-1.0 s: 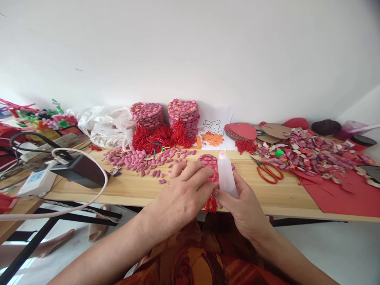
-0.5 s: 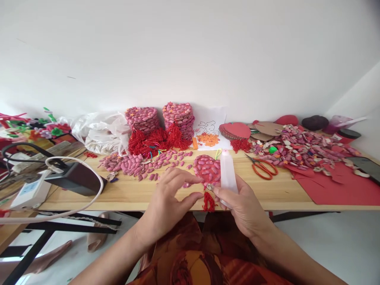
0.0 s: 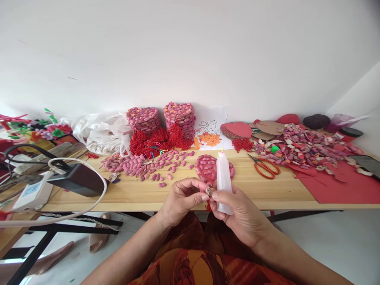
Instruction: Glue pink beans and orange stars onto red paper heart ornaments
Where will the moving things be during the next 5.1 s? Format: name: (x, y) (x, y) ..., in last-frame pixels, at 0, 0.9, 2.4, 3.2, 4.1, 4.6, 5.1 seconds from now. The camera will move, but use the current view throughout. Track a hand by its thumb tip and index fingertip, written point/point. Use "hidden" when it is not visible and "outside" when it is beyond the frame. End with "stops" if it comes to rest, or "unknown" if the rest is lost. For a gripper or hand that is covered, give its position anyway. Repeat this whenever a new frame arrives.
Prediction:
translucent glue bottle: (224, 183) (222, 192) (239, 187) (248, 196) (248, 194) (247, 193) (244, 189)
pink bean with pale underside: (209, 191) (197, 187) (198, 189) (201, 187) (202, 187) (202, 187) (201, 183)
left hand: (209, 197)/(207, 192) (197, 192)/(196, 189) (200, 194)/(197, 189) (200, 193)/(198, 190) (201, 192)/(200, 189) (201, 192)/(199, 188) (202, 187)/(200, 185)
right hand: (210, 193)/(211, 193) (228, 181)/(223, 179) (239, 185)/(240, 179) (249, 191)/(249, 188) (248, 189)/(249, 187) (248, 187)/(248, 185) (246, 182)/(246, 184)

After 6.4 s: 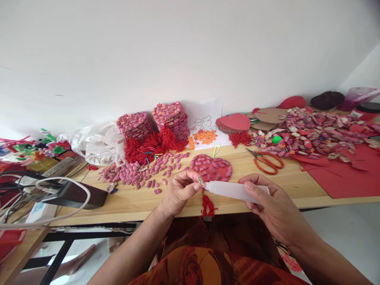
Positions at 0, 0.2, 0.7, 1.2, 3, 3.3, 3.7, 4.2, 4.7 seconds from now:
translucent glue bottle: (236, 191) (236, 194) (269, 171) (273, 162) (274, 165) (274, 165) (273, 165) (272, 165) (261, 167)
pink bean with pale underside: (201, 181) (200, 178) (206, 169) (219, 167) hidden hidden hidden hidden hidden
left hand: (200, 185)/(199, 184) (200, 181)/(198, 180) (209, 175)/(205, 172) (220, 169)/(219, 171) (220, 167)/(218, 171) (213, 162)/(218, 165) (219, 167)/(220, 168) stops
right hand: (245, 182)/(244, 186) (247, 183)/(243, 188) (281, 167)/(263, 169) (281, 170)/(267, 164) (281, 164)/(268, 163) (281, 164)/(269, 164) (279, 164)/(266, 164) (279, 164)/(266, 164) (267, 163)/(258, 162)

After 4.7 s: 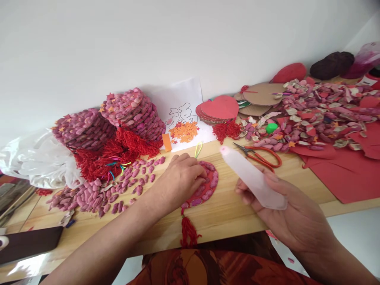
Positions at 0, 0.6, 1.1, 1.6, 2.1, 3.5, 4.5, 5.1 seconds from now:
translucent glue bottle: (254, 179) (235, 176) (233, 177) (234, 178) (244, 178) (250, 176) (253, 179) (251, 169)
left hand: (204, 176)/(204, 179) (205, 178)/(204, 180) (205, 177)/(204, 180) (204, 176)/(204, 182) (203, 176)/(207, 181) (209, 187)/(206, 188) (154, 173)/(169, 162) (164, 196)/(162, 159)
right hand: (263, 174)/(249, 170) (244, 171)/(231, 169) (242, 171)/(229, 169) (242, 171)/(228, 169) (254, 174)/(240, 171) (256, 175)/(243, 172) (260, 179)/(245, 174) (256, 168)/(245, 166)

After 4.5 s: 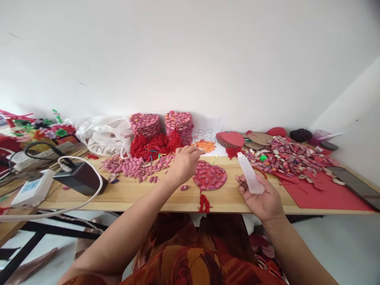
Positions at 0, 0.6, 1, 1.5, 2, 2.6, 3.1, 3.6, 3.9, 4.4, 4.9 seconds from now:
translucent glue bottle: (251, 174) (250, 168) (235, 131) (225, 142) stops
bunch of loose pink beans: (161, 163) (161, 163) (161, 163) (161, 163) (161, 163) (161, 163) (161, 163) (175, 162) (174, 162) (174, 167) (169, 163)
left hand: (198, 157)/(206, 154) (194, 175)/(199, 154) (192, 183)/(196, 149) (196, 186)/(198, 150) (201, 186)/(199, 151) (183, 156)/(182, 162) (189, 186)/(190, 183) (188, 165)/(190, 160) (188, 167)/(192, 159) (181, 157)/(182, 157) (161, 186)/(157, 181)
right hand: (254, 174)/(246, 171) (253, 168)/(247, 167) (239, 130)/(232, 131) (226, 139)/(224, 140) (226, 140)/(224, 140) (230, 136)/(223, 136) (229, 136)/(223, 136) (229, 136)/(223, 137) (229, 137)/(222, 137) stops

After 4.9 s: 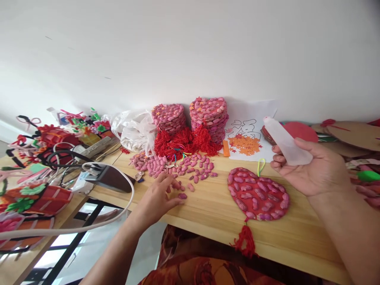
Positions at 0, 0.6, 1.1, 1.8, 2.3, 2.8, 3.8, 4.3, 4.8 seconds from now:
translucent glue bottle: (287, 143) (286, 143) (288, 142) (325, 133) (322, 135) (318, 135) stops
bunch of loose pink beans: (195, 168) (200, 168) (203, 173) stops
left hand: (185, 198)/(180, 190) (196, 183)/(194, 177) (188, 157)/(196, 157) (239, 133)/(243, 135) (230, 136)/(240, 135) (227, 143)/(234, 145) (224, 148)/(232, 145) (228, 139)/(238, 135) (230, 139)/(240, 139)
right hand: (292, 142)/(279, 137) (292, 142)/(278, 137) (294, 141)/(281, 137) (339, 129)/(317, 134) (335, 130)/(315, 136) (330, 132)/(314, 136) (331, 132)/(315, 135) (332, 132)/(316, 136) (335, 131)/(318, 136)

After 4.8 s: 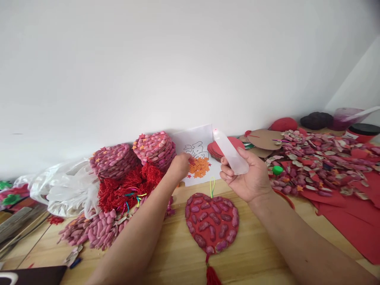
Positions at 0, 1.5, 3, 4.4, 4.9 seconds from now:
left hand: (184, 165)/(194, 161) (188, 165)/(195, 165) (189, 161)/(193, 160) (191, 158)/(193, 158) (191, 153)/(194, 153)

